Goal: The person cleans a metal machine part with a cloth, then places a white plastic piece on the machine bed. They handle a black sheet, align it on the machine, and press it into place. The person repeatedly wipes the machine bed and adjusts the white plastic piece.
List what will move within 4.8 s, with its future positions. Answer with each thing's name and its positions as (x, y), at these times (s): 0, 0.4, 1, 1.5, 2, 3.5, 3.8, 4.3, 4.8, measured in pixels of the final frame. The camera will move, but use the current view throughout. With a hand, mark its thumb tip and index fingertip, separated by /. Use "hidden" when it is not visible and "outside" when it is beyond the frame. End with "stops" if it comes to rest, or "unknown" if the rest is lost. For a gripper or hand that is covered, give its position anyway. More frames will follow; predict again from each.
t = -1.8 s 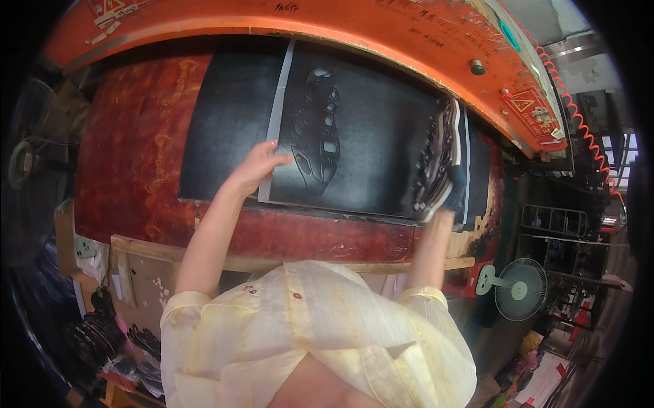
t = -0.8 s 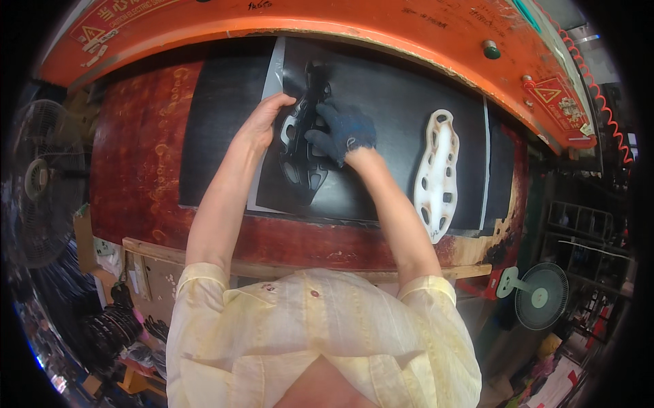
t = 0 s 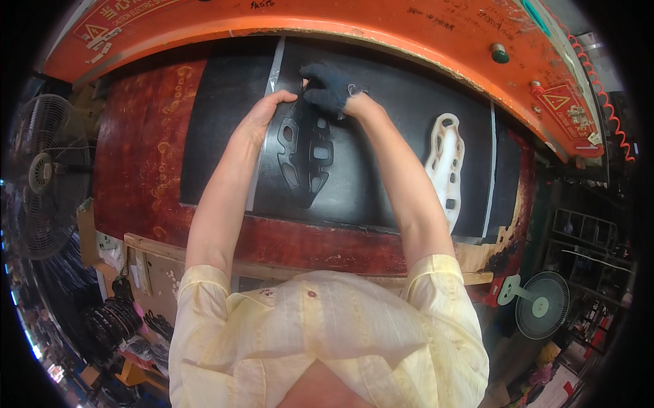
white sole-shaped cutting die: (447, 171) (447, 171) (441, 182) (441, 179) (438, 177) (379, 137) (382, 135) stops
black rubber sheet: (373, 135) (369, 147) (388, 137) stops
left hand: (295, 94)/(307, 91) (291, 97)/(290, 97) (244, 165)/(241, 145) (218, 241)/(219, 234) (231, 242)/(233, 236) (230, 242)/(232, 236) (230, 242)/(233, 236) (234, 242)/(236, 237) (235, 240)/(239, 236)
right hand: (306, 93)/(304, 73) (301, 182)/(298, 178) (445, 158)/(449, 152) (438, 176)/(473, 164) (415, 189)/(456, 171) (418, 134)/(421, 134) (382, 111)/(385, 108) (401, 122)/(407, 114) (397, 196)/(402, 189)

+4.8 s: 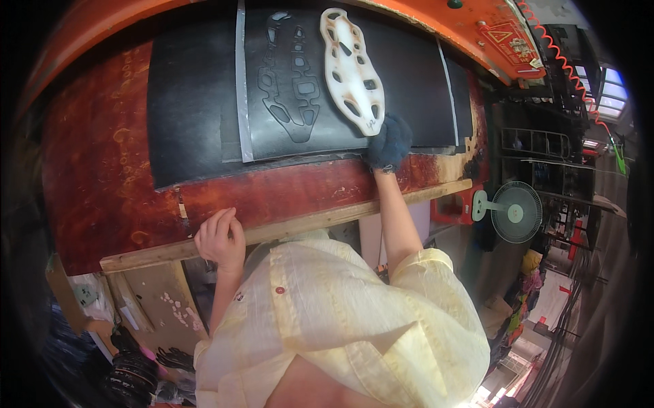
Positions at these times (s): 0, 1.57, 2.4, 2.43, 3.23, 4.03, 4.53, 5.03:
white sole-shaped cutting die: (352, 71) (352, 71) (352, 71) (352, 71) (355, 120) (358, 120) (393, 114) (412, 133)
black rubber sheet: (345, 80) (345, 80) (345, 80) (345, 80) (345, 80) (342, 124) (340, 133) (344, 147)
red wooden sliding table: (286, 194) (284, 101) (280, 164) (279, 169) (292, 232) (308, 243) stops
left hand: (229, 217)/(233, 210) (237, 178)/(222, 164) (259, 249)/(251, 243) (260, 255)/(253, 250) (282, 297)/(279, 295) (335, 238)/(340, 222) (326, 242)/(335, 231) (335, 249)/(338, 239)
right hand: (379, 124)/(382, 117) (350, 231)/(349, 227) (388, 208)/(392, 197) (386, 206)/(393, 193) (356, 204)/(387, 162) (369, 193)/(380, 147) (433, 170)/(413, 155) (416, 181)/(438, 154)

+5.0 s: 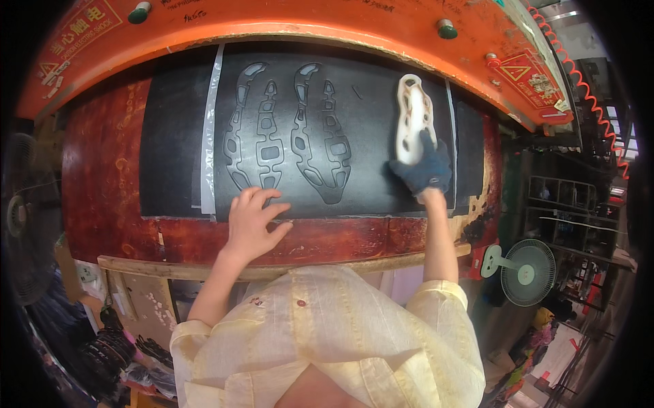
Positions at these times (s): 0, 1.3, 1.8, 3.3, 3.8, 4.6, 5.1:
white sole-shaped cutting die: (416, 133) (417, 133) (416, 132) (389, 126) (383, 122) (381, 134) (386, 129)
black rubber sheet: (332, 133) (343, 141) (346, 140) (333, 136) stops
left hand: (278, 217)/(282, 203) (327, 207)/(329, 174) (340, 189)/(331, 176) (279, 247)/(282, 241) (263, 256)/(266, 251) (272, 255)/(272, 251) (274, 253)/(274, 249)
right hand: (399, 162)/(428, 134) (386, 163)/(420, 132) (386, 160)/(418, 133) (358, 158)/(387, 126) (356, 156)/(383, 124) (368, 92)/(366, 82) (397, 96)/(395, 95)

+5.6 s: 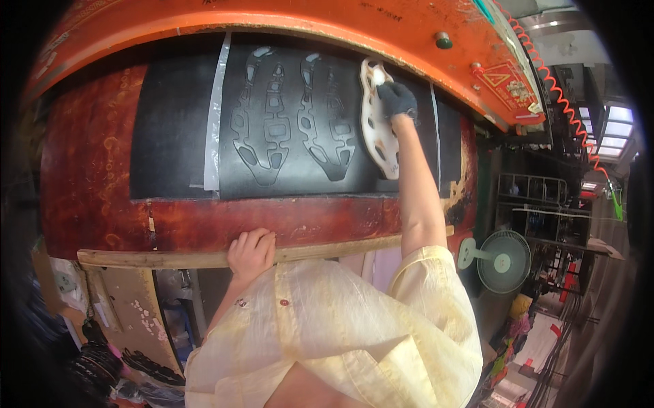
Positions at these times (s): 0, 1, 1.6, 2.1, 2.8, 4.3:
white sole-shaped cutting die: (381, 118) (382, 129) (381, 150) (381, 150) hidden hidden
red wooden sliding table: (268, 222) (276, 199) (294, 173) (283, 149) (274, 98) (274, 98)
left hand: (271, 239)/(272, 235) (273, 237)/(273, 234) (237, 217)/(234, 218) (200, 196)/(195, 194) (204, 227)/(191, 222) (305, 222)/(292, 217)
right hand: (386, 84)/(388, 82) (360, 157)/(388, 150) (405, 195)/(406, 185) (460, 224)/(459, 223) (523, 188)/(525, 187) (526, 167)/(529, 167)

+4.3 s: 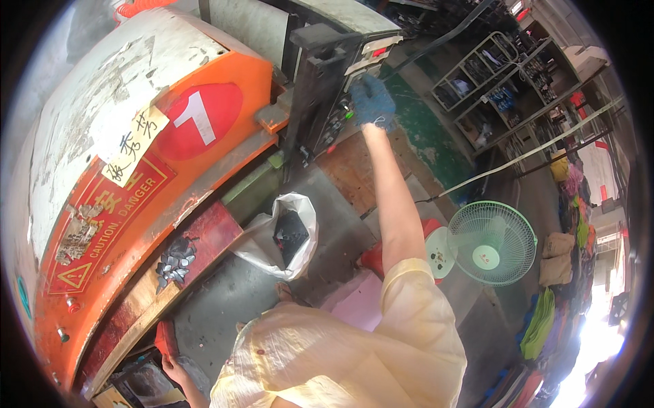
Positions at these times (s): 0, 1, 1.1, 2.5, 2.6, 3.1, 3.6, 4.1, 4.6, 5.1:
red wooden sliding table: (128, 316) (128, 316) (128, 316) (128, 316) (128, 316) (87, 292) (95, 299) (118, 350) (138, 378) (143, 377)
left hand: (168, 355)/(162, 353) (177, 344)/(178, 344) (177, 352)/(179, 350) (162, 359)/(163, 355) (151, 352)/(151, 347) (94, 296)/(92, 293) (104, 317)/(100, 311) (128, 361)/(129, 362) (150, 388)/(149, 388) (128, 364)/(115, 353)
right hand: (353, 86)/(365, 77) (246, 199)/(245, 203) (174, 262)/(175, 262) (183, 338)/(187, 332) (172, 335)/(177, 328) (117, 282)/(115, 268) (125, 293)/(128, 281) (109, 315)/(113, 296) (108, 330)/(101, 294) (103, 316)/(103, 281)

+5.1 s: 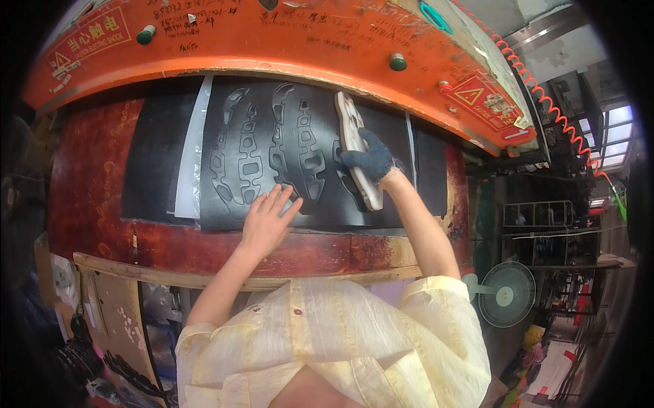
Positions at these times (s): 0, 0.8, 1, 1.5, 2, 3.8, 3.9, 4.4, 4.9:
white sole-shaped cutting die: (358, 151) (378, 154) (378, 153) (375, 156) (376, 156) hidden hidden hidden (364, 143)
black rubber sheet: (307, 155) (301, 164) (297, 161) (293, 156) (293, 156) (293, 156) (293, 156) (293, 156) (290, 142)
red wooden sliding table: (261, 253) (261, 253) (261, 253) (261, 253) (261, 253) (286, 213) (277, 190) (280, 214) (284, 211)
left hand: (290, 226)/(297, 202) (254, 225)/(260, 216) (245, 214)/(253, 207) (233, 261)/(236, 252) (223, 258)/(226, 251) (234, 227)/(219, 209) (234, 225)/(219, 207) (230, 239)/(217, 225) (233, 177)/(237, 179)
right hand: (341, 159)/(360, 132) (360, 185)/(384, 154) (357, 179)/(382, 152) (372, 162)/(386, 148) (379, 133)/(383, 129) (381, 236)/(381, 233) (387, 212)/(379, 211) (404, 199)/(397, 201) (392, 177)/(395, 180)

